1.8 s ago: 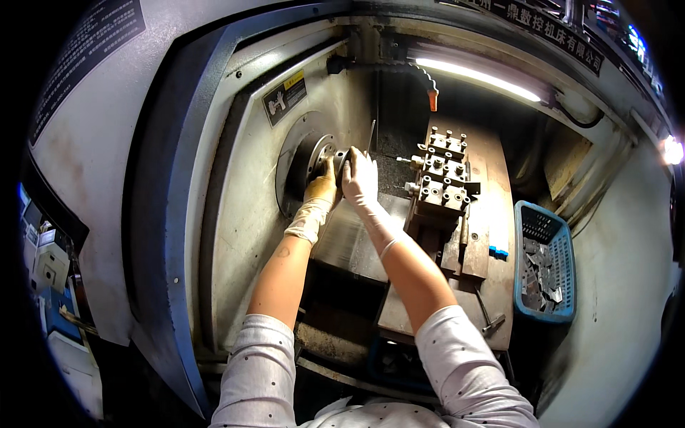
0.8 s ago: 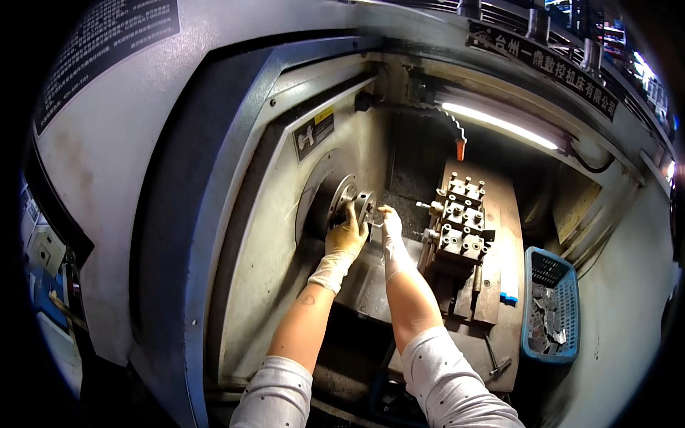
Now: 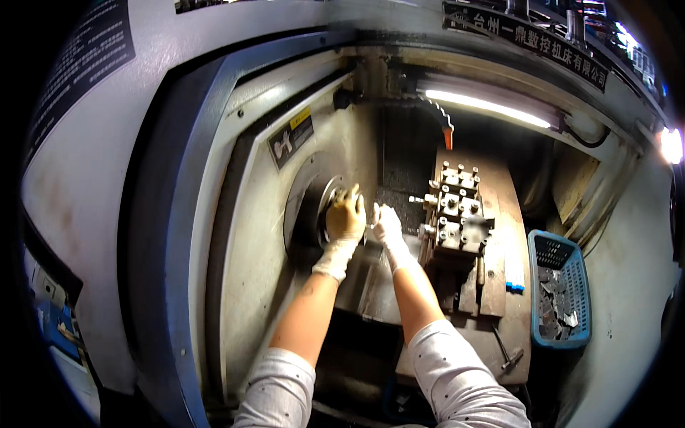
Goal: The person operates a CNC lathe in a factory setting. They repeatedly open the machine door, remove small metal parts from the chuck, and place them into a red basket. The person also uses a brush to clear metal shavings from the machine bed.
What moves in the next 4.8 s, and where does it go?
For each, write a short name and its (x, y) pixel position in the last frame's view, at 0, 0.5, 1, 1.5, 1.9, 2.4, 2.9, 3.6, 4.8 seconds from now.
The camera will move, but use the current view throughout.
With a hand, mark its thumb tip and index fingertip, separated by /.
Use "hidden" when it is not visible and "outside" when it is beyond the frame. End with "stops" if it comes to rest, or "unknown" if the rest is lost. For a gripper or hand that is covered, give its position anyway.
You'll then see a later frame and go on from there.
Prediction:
metal hex key: (370, 226) (371, 240) (361, 243) (435, 301) (487, 336) hidden hidden hidden hidden
left hand: (358, 197)/(354, 185) (355, 200)/(352, 191) (354, 196)/(352, 191) (379, 220)/(340, 187) (210, 420)/(142, 416) (115, 365)/(68, 322) unknown
right hand: (371, 210)/(373, 208) (360, 251)/(358, 266) (356, 248)/(350, 264) (442, 316)/(438, 304) (469, 357)/(468, 344) outside unknown

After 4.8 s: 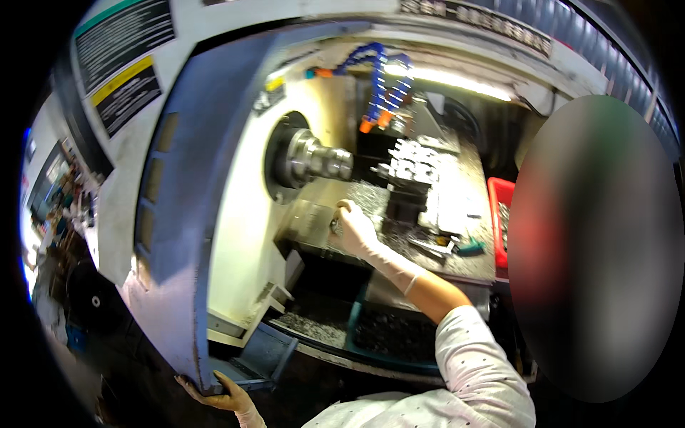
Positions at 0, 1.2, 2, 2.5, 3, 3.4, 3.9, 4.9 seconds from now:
green air blow gun with hose: hidden (441, 284) (342, 206) (381, 227) (483, 344) (484, 347) hidden hidden
small round metal blank: hidden hidden hidden hidden hidden (383, 330) (373, 334) (353, 168)
left hand: (208, 375)/(183, 381) (209, 372)/(179, 376) (219, 372)/(191, 375) (213, 370)/(185, 373) (204, 366)/(172, 373) (207, 368)/(173, 373) (213, 373)/(182, 379) (231, 379)/(198, 385)
right hand: (343, 220)/(346, 212) (455, 262)/(429, 270) (360, 181)/(343, 193) (389, 211)/(375, 218) (492, 339)/(498, 337) (382, 335)/(384, 327) (374, 331)/(373, 330) (340, 171)/(349, 159)

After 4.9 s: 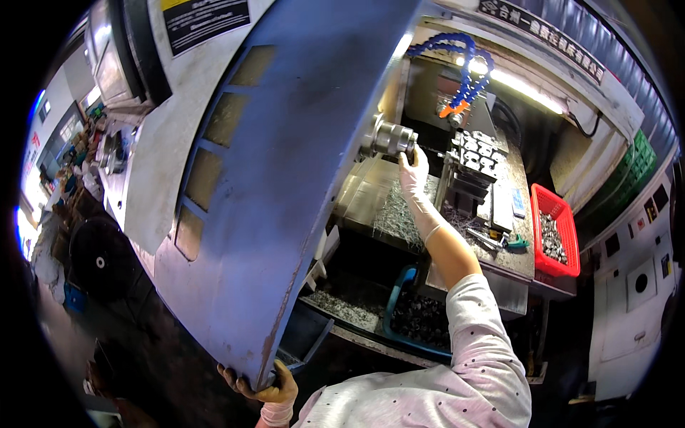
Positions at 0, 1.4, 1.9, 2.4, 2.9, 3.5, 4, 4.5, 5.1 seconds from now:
small round metal blank: (411, 152) (426, 141) hidden hidden hidden hidden hidden hidden hidden
left hand: (271, 368)/(237, 377) (183, 167)/(136, 124) (416, 377)/(414, 368) outside unknown
right hand: (397, 153)/(408, 142) (415, 141)/(419, 144) (485, 406)/(489, 395) outside unknown

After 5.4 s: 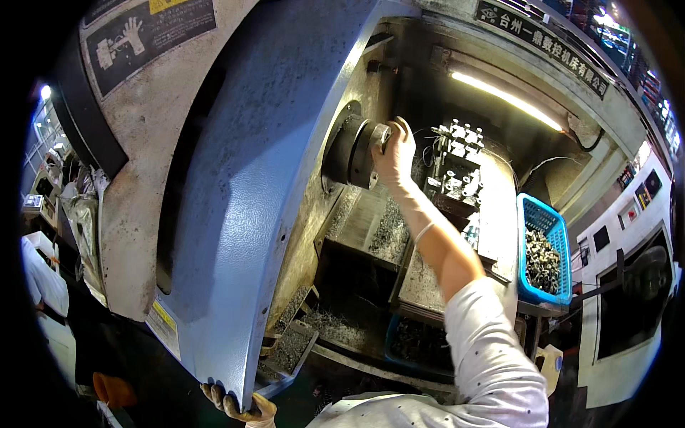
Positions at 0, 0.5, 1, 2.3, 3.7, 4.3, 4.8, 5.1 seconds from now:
blue sliding lathe door: (244, 203) (235, 204) (201, 220) (202, 235) (233, 210) (240, 215) (227, 188) (209, 204)
dark-handled chip clearing tool: (471, 233) (471, 233) (471, 233) (471, 233) (471, 233) (469, 232) (468, 231) (498, 151)
small machined metal part: (385, 137) (402, 176) (554, 318) hidden hidden hidden hidden hidden
small dark metal blank: hidden hidden hidden (379, 350) (372, 130) (380, 138) (381, 151) (381, 151)
left hand: (249, 398)/(220, 395) (247, 393)/(220, 389) (226, 373)/(193, 382) (228, 380)/(201, 385) (243, 385)/(219, 387) (246, 382)/(221, 386) (238, 382)/(213, 388) (242, 387)/(211, 397)
right hand: (375, 141)/(390, 127) (417, 180)/(412, 181) (542, 316)/(545, 312) (390, 353)/(388, 347) (391, 139)/(385, 134) (368, 143)/(386, 136) (465, 236)/(477, 225) (492, 172)/(496, 154)

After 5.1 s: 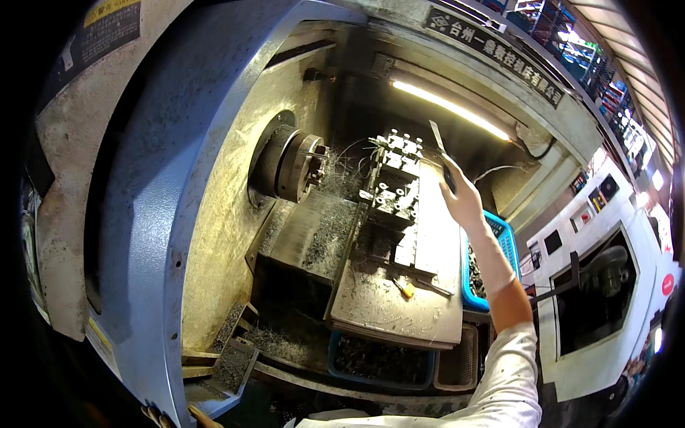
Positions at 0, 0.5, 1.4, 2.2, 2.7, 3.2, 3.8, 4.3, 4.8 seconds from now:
blue sliding lathe door: (144, 214) (182, 217) (192, 214) (149, 201) (148, 233) (188, 283) hidden hidden hidden
dark-handled chip clearing tool: (444, 163) (386, 141) (378, 115) (404, 256) (415, 257) hidden hidden hidden hidden
right hand: (437, 184)/(442, 166) (386, 134)/(387, 131) (382, 119)/(384, 113) (404, 270)/(407, 251) (236, 409)/(231, 402) (274, 385)/(266, 382) outside unknown

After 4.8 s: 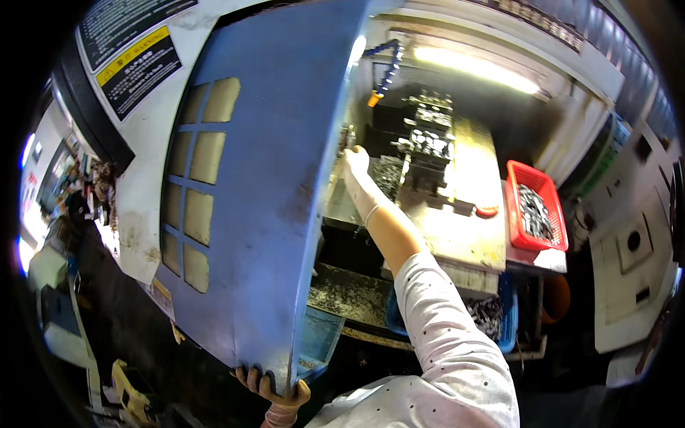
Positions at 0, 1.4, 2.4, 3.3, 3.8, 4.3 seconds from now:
black air blow gun with hose: hidden hidden (528, 311) (353, 180) (347, 185) (369, 192)
elongated metal part: (348, 148) (553, 258) hidden hidden hidden hidden
left hand: (299, 383)/(263, 372) (264, 371)/(230, 370) (280, 373)/(245, 375) (293, 368)/(263, 372) stops
right hand: (345, 153)/(345, 149) (549, 259)/(556, 246) (519, 323)/(526, 316) (342, 174)/(339, 181) (339, 177)/(335, 183) (361, 180)/(359, 189)

